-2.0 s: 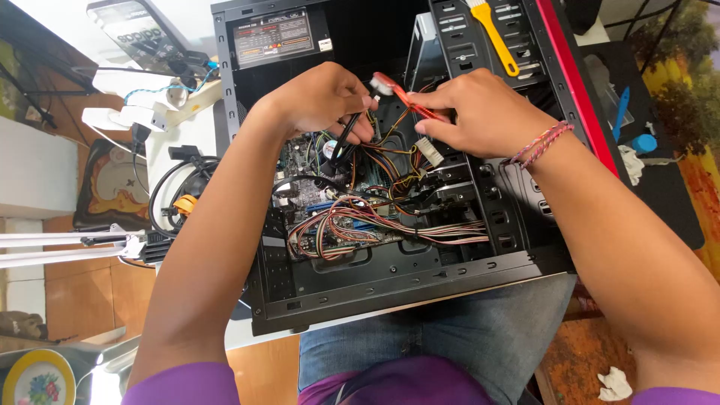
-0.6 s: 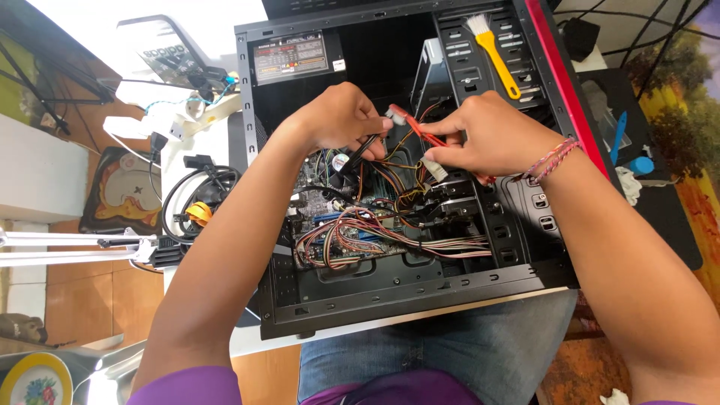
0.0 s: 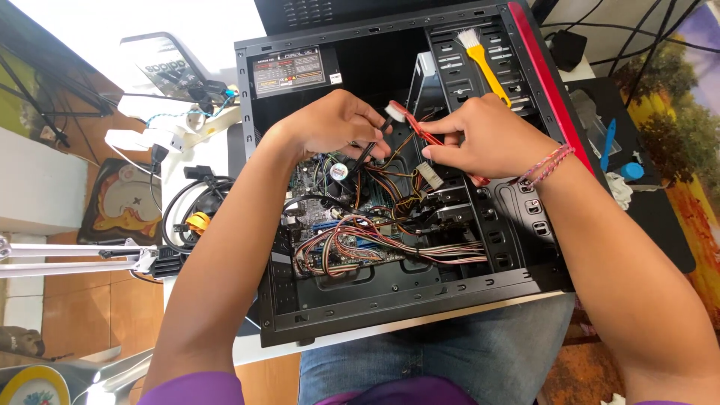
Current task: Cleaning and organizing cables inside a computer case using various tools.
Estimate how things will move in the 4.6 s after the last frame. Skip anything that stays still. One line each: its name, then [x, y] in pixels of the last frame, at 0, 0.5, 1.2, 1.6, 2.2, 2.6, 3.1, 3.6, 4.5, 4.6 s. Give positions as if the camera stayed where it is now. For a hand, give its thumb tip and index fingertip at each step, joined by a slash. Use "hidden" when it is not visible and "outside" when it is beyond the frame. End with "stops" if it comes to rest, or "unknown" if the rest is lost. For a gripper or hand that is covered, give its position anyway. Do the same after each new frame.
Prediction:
red toothbrush: [423, 130] [424, 137] [418, 138] [427, 83] [408, 87] [394, 111] [403, 109] [420, 77] [426, 99] [424, 130]
black SATA cable: hidden hidden hidden hidden hidden hidden hidden [415, 146] [387, 148] [386, 152]
left hand: [376, 134]/[384, 132] [383, 122]/[379, 131] [382, 125]/[377, 133] [397, 130]/[393, 135] [434, 182]/[423, 179] [437, 208]/[430, 194] [461, 210]/[450, 199] [410, 194]/[414, 179] [393, 160]/[387, 116] [393, 160]/[383, 119]
right hand: [430, 156]/[415, 132] [432, 161]/[418, 135] [427, 161]/[414, 141] [439, 112]/[428, 89] [414, 109]/[408, 111] [394, 135]/[375, 119] [401, 150]/[389, 143] [412, 107]/[404, 67] [437, 115]/[422, 106] [437, 138]/[420, 127]

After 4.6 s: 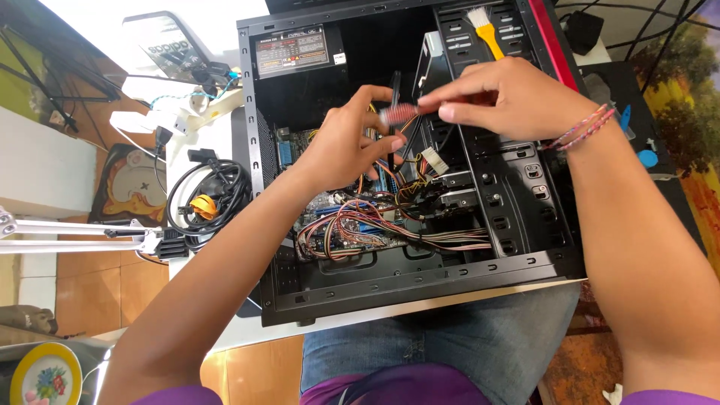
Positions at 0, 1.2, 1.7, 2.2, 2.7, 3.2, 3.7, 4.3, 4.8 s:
red toothbrush: [432, 108] [432, 121] [431, 132] [427, 134] [433, 112] [435, 112] [435, 107] [444, 47] [403, 80]
black SATA cable: [393, 130] [399, 123] [398, 126] [397, 126] [394, 137] [403, 148] [404, 147] [398, 128] [404, 139]
left hand: [399, 139]/[390, 96] [399, 157]/[393, 118] [400, 160]/[393, 122] [399, 163]/[391, 126] [396, 160]/[389, 124] [398, 159]/[384, 141] [398, 160]/[382, 145] [397, 163]/[380, 150] [407, 178]/[390, 151]
right hand: [446, 115]/[428, 104] [438, 127]/[438, 111] [437, 137]/[452, 121] [436, 140]/[447, 123] [443, 117]/[459, 98] [446, 115]/[460, 102] [446, 110]/[461, 99] [447, 72]/[458, 66] [406, 109]/[407, 96]

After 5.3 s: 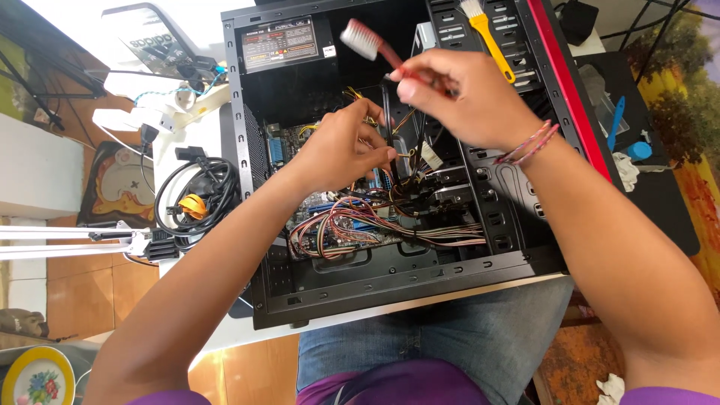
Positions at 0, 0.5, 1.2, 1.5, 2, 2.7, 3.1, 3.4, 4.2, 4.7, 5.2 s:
red toothbrush: [399, 65] [428, 112] [427, 124] [427, 127] [426, 129] [431, 112] [430, 105] [441, 53] [415, 74] [399, 87] [431, 120]
black SATA cable: [389, 129] [387, 139] [388, 129] [392, 129] [390, 127] [388, 136] [387, 134] [388, 131] [399, 143] [389, 143] [385, 125]
left hand: [392, 152]/[380, 128] [390, 154]/[375, 118] [389, 158]/[377, 120] [392, 164]/[388, 115] [389, 166]/[380, 124] [386, 164]/[380, 123] [388, 166]/[379, 121] [388, 166]/[380, 126] [407, 165]/[393, 133] [394, 154]/[385, 127] [395, 154]/[381, 122]
right hand: [402, 95]/[397, 80] [443, 115]/[429, 99] [440, 126]/[444, 114] [439, 129]/[444, 117] [440, 131]/[442, 116] [441, 118]/[447, 104] [443, 105]/[449, 93] [461, 70]/[463, 58] [397, 111]/[391, 105] [392, 120]/[388, 109] [447, 120]/[446, 109]

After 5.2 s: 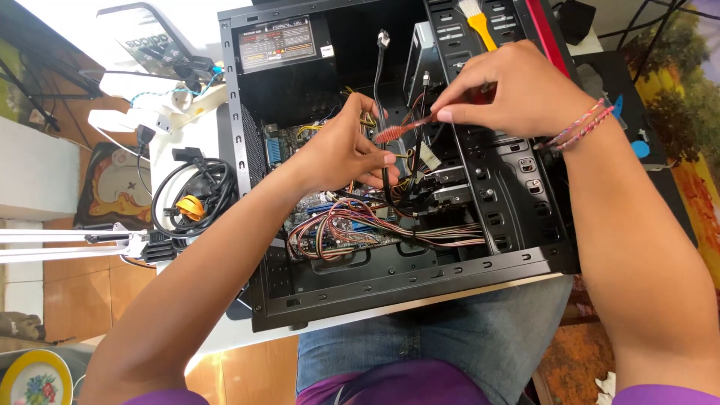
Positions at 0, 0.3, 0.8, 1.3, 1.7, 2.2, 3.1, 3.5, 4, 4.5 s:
red toothbrush: [428, 119] [426, 109] [428, 106] [426, 103] [420, 124] [420, 120] [417, 120] [422, 100] [423, 97] [431, 82]
right hand: [443, 119]/[442, 108] [442, 109]/[445, 95] [446, 104]/[452, 90] [443, 103]/[448, 90] [434, 125]/[439, 111] [434, 120]/[437, 108] [429, 119]/[434, 104] [437, 100]/[443, 90] [437, 97]/[441, 83] [447, 82]/[454, 71]

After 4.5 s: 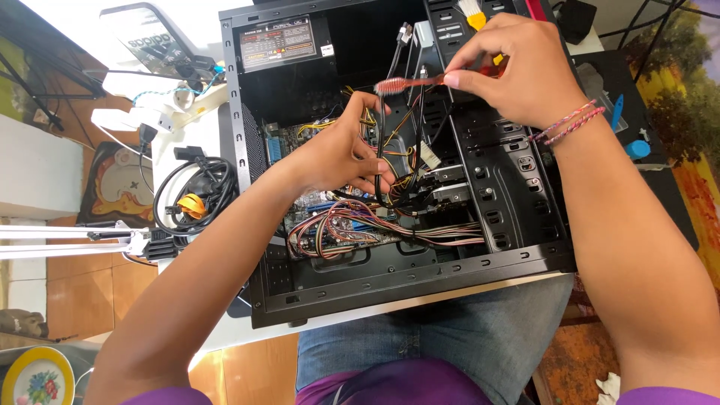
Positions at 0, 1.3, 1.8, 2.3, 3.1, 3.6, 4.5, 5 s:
red toothbrush: [433, 81] [410, 43] [397, 63] [421, 106] [418, 99] [422, 81] stops
black SATA cable: [380, 128] [387, 120] [381, 115] [373, 115] [372, 121] stops
left hand: [386, 161]/[384, 117] [388, 171]/[388, 126] [393, 138]/[387, 89] [390, 141]/[371, 74] [390, 139]/[375, 90] [390, 140]/[372, 91] [391, 142]/[376, 99] [391, 143]/[375, 101]
right hand: [450, 81]/[457, 70] [419, 59]/[423, 31] [408, 75]/[409, 53] [428, 110]/[429, 101] [429, 103]/[432, 94] [434, 83]/[438, 74] stops

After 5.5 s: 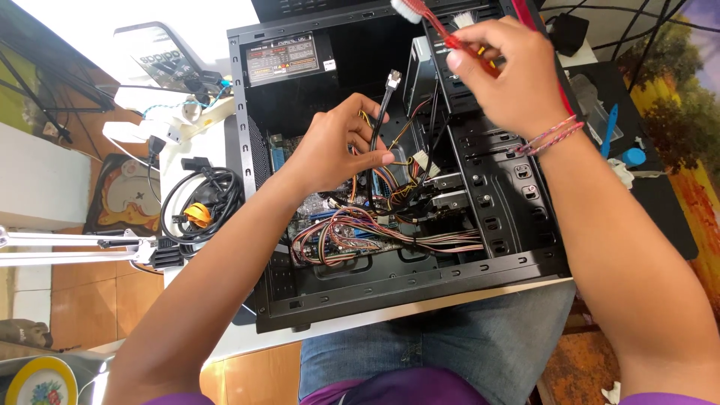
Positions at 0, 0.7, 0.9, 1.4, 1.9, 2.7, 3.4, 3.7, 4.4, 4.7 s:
red toothbrush: [446, 36] [393, 91] [384, 108] [416, 107] [418, 109] [427, 100] [424, 109] [418, 112] [423, 101] [421, 103]
black SATA cable: [375, 137] [372, 165] [364, 171] [363, 174] [362, 176] [363, 174] [362, 176] stops
left hand: [391, 158]/[378, 120] [391, 131]/[391, 122] [386, 128]/[386, 122] [380, 122]/[380, 123] [384, 129]/[384, 126] [384, 128]/[381, 125] [384, 134]/[381, 128] [385, 136]/[381, 128] [382, 132]/[376, 130] [380, 134]/[376, 135]
right hand: [457, 61]/[458, 43] [399, 114]/[397, 100] [392, 125]/[385, 102] [423, 109]/[426, 99] [426, 111]/[429, 97] [435, 103]/[441, 90] [430, 115]/[435, 98] [426, 117]/[431, 102] [429, 103]/[435, 92] [424, 104]/[434, 94]

